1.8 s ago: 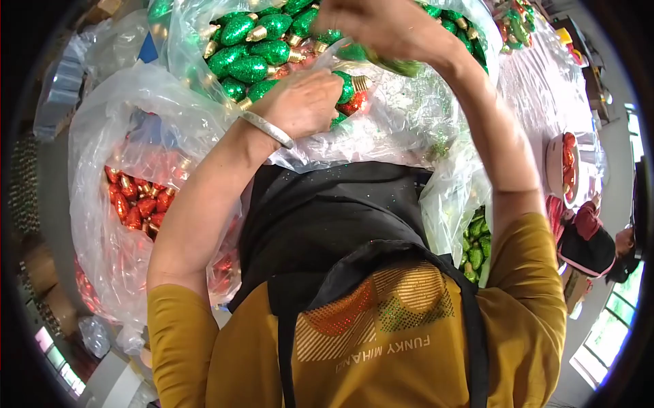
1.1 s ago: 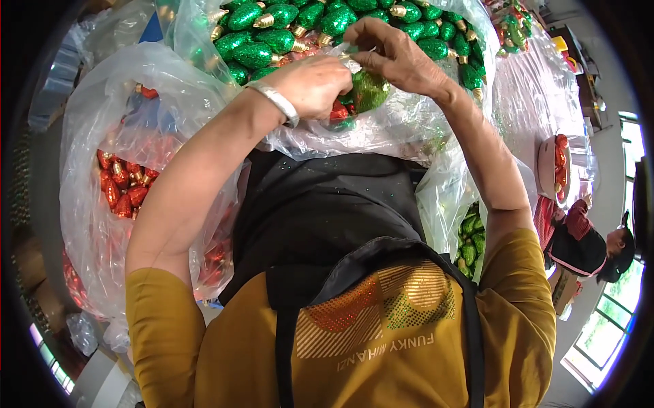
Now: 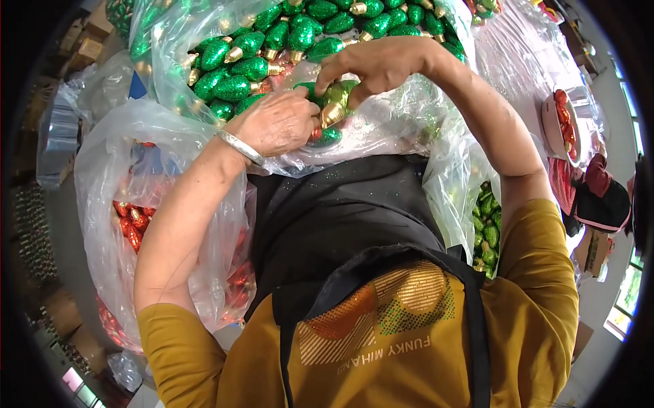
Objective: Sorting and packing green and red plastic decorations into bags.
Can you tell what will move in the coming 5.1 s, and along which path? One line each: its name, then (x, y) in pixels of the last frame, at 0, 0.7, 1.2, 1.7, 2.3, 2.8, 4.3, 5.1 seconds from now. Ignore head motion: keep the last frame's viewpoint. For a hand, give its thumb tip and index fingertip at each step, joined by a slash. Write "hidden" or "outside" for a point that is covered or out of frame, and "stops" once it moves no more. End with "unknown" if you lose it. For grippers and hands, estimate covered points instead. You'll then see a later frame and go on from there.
lime glitter bulb ornament: (337, 100) (334, 124) (333, 115) (333, 115) (333, 115) (333, 115) hidden hidden
red glitter bulb ornament: (315, 132) (308, 124) (296, 115) (296, 115) (296, 115) (296, 115) (296, 115) hidden
red glitter bulb ornament: hidden hidden hidden hidden hidden (190, 231) (332, 140) (334, 128)
green glitter bulb ornament: hidden hidden hidden hidden hidden hidden (285, 87) (289, 112)
lime glitter bulb ornament: hidden hidden hidden hidden hidden hidden (345, 107) (321, 94)
left hand: (312, 127)/(307, 122) (304, 135)/(305, 104) (317, 125)/(310, 83) (314, 125)/(307, 72) (146, 219)/(140, 215) (199, 235)/(184, 221) (325, 168)/(331, 139) (332, 163)/(334, 123)
right hand: (351, 110)/(320, 91) (353, 122)/(339, 109) (341, 100)/(328, 86) (468, 215)/(473, 212) (489, 192)/(489, 190) (327, 47)/(326, 27) (296, 100)/(295, 66) (239, 80)/(245, 55)

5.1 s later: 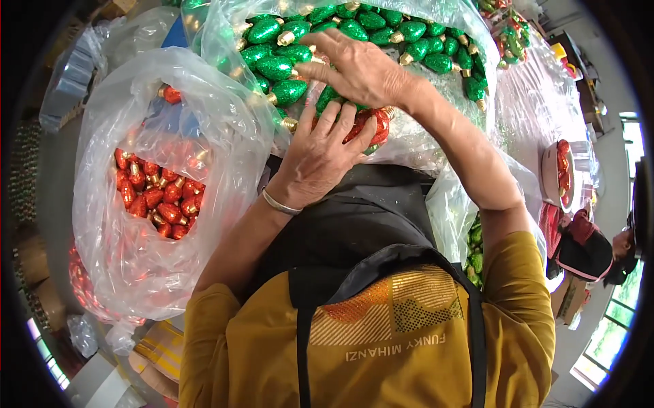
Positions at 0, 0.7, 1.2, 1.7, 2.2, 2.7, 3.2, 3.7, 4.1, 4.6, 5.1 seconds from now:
clear plastic tub of bulb ornaments: (356, 128) (356, 128) (356, 128) (356, 128) (351, 115) (369, 105) (549, 114) (513, 56) (496, 18) stops
red glitter bulb ornament: (370, 126) (374, 130) (369, 122) (364, 123) (351, 128) (358, 106) (541, 109) (510, 55) (490, 12) stops
green glitter bulb ornament: (333, 101) (334, 98) (333, 93) (336, 90) (351, 100) (365, 87) (555, 93) hidden hidden hidden hidden
lime glitter bulb ornament: (371, 92) (358, 81) (355, 68) (372, 88) (370, 85) (369, 82) (550, 109) (529, 59) (514, 33) (498, 10) (498, 10)
clear plastic tub: hidden hidden hidden hidden hidden hidden hidden hidden hidden (565, 134) (562, 113)
left hand: (359, 158)/(374, 121) (366, 151)/(376, 116) (363, 150)/(374, 116) (364, 152)/(375, 117) (366, 137)/(374, 103) (373, 122)/(380, 93) (395, 130)/(400, 114) (404, 143)/(409, 124) (403, 147)/(408, 128) (412, 140)/(412, 124) (400, 144)/(405, 125)
right hand: (308, 55)/(312, 36) (342, 87)/(345, 52) (380, 87)/(383, 63) (377, 94)/(376, 65) (372, 100)/(358, 71) (382, 141)/(391, 120) (551, 132)/(558, 128) (515, 62)/(519, 61) (502, 18)/(508, 16) (564, 114)/(575, 123) (560, 120)/(559, 122)

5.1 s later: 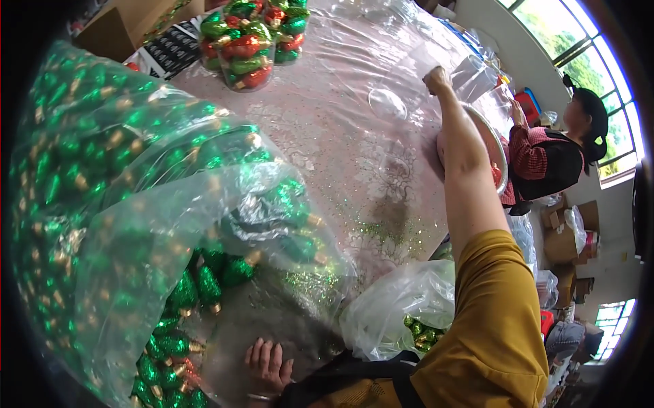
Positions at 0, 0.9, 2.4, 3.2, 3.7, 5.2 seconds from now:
clear plastic tub: (421, 69) (266, 366) (223, 392) stops
plastic bag of lime bulb ornaments: (414, 321) (414, 321) (440, 366) (448, 329) (443, 331) (412, 322)
left hand: (290, 361)/(278, 346) (336, 407)/outside outside outside outside (358, 360)/(361, 345)
right hand: (425, 77)/(425, 79) (276, 359)/(292, 338) (427, 339)/(433, 335) (478, 291)/(479, 281) (497, 329)/(499, 319) (474, 239)/(474, 231)

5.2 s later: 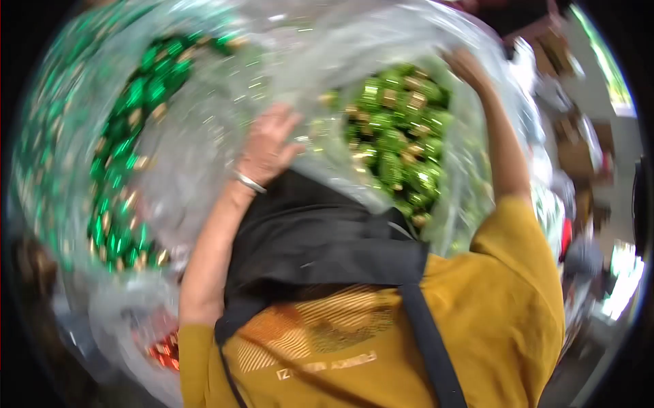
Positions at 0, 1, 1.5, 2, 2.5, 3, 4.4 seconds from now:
plastic bag of lime bulb ornaments: (399, 133) (395, 119) stops
lime glitter bulb ornament: hidden hidden (138, 163) (189, 194) stops
green glitter bulb ornament: hidden hidden (120, 112) (155, 127) (181, 163) stops
green glitter bulb ornament: hidden hidden hidden hidden hidden (166, 218) (175, 78)
left hand: (315, 142)/(315, 112) (164, 257)/(156, 249) (165, 211)/(163, 208) (164, 223)/(163, 221) (139, 177)/(119, 168) (183, 241)/(179, 233) (161, 308)/(154, 308)
right hand: (471, 63)/(472, 60) (182, 55)/(168, 45) (93, 164)/(94, 124) (127, 177)/(116, 146) (154, 141)/(154, 135) (120, 198)/(118, 190) (165, 54)/(175, 50)

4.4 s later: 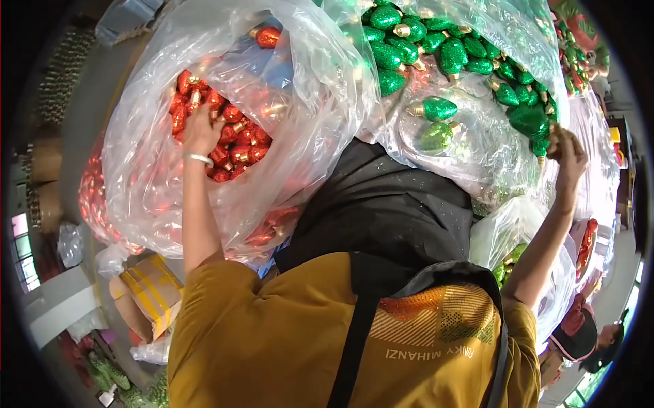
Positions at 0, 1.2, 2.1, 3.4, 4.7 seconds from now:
clear plastic tub: (429, 124) (429, 124) (429, 124) (438, 135) (442, 144)
lime glitter bulb ornament: (435, 137) (435, 137) (435, 137) (434, 149) (455, 156)
green glitter bulb ornament: (529, 121) (478, 184) (503, 156) (454, 120) (501, 151)
red glitter bulb ornament: hidden (458, 107) (443, 128) (421, 133) (409, 128)
left hand: (219, 114)/(212, 104) (451, 119)/(455, 92) (433, 129)/(436, 110) (407, 158)/(400, 132) (233, 148)/(237, 137)
right hand: (555, 126)/(548, 121) (472, 148)/(475, 128) (504, 123)/(502, 112) (460, 91)/(470, 90) (520, 130)/(511, 118)

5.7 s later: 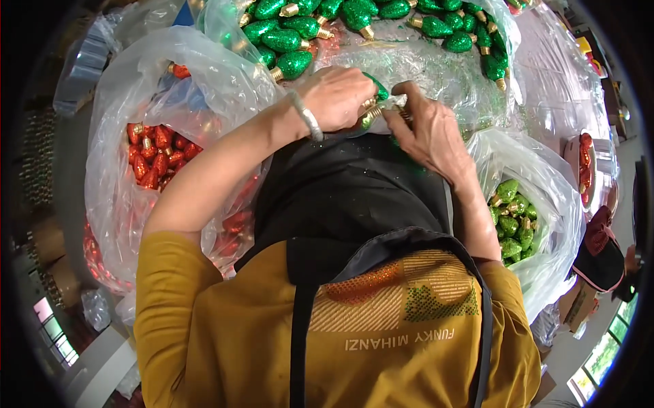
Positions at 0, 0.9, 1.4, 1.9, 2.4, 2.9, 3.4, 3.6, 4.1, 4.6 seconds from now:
green glitter bulb ornament: (406, 151) (363, 149) (406, 96) (352, 90) (331, 93) (318, 113) (326, 94) (334, 81) (336, 92) (329, 90)
red glitter bulb ornament: hidden (357, 115) (369, 107) (373, 124) (370, 126) (372, 143) (373, 137) (363, 121) (374, 122) (368, 119)
red glitter bulb ornament: hidden hidden (355, 101) (349, 82) stops
left hand: (367, 100)/(370, 85) (368, 91)/(354, 82) (360, 115)/(369, 95) (351, 135)/(364, 117) (350, 141)/(351, 126) (346, 151)/(353, 134) (351, 139)/(358, 123) (346, 128)/(356, 107) (351, 136)/(365, 122) (350, 134)/(352, 129)
right hand: (388, 114)/(395, 95) (358, 119)/(367, 98) (412, 59)/(414, 49) (369, 91)/(379, 71) (356, 98)/(353, 87) (354, 118)/(349, 109) (363, 111)/(356, 103) (369, 99)/(371, 89) (477, 215)/(488, 217) (485, 216)/(488, 216)

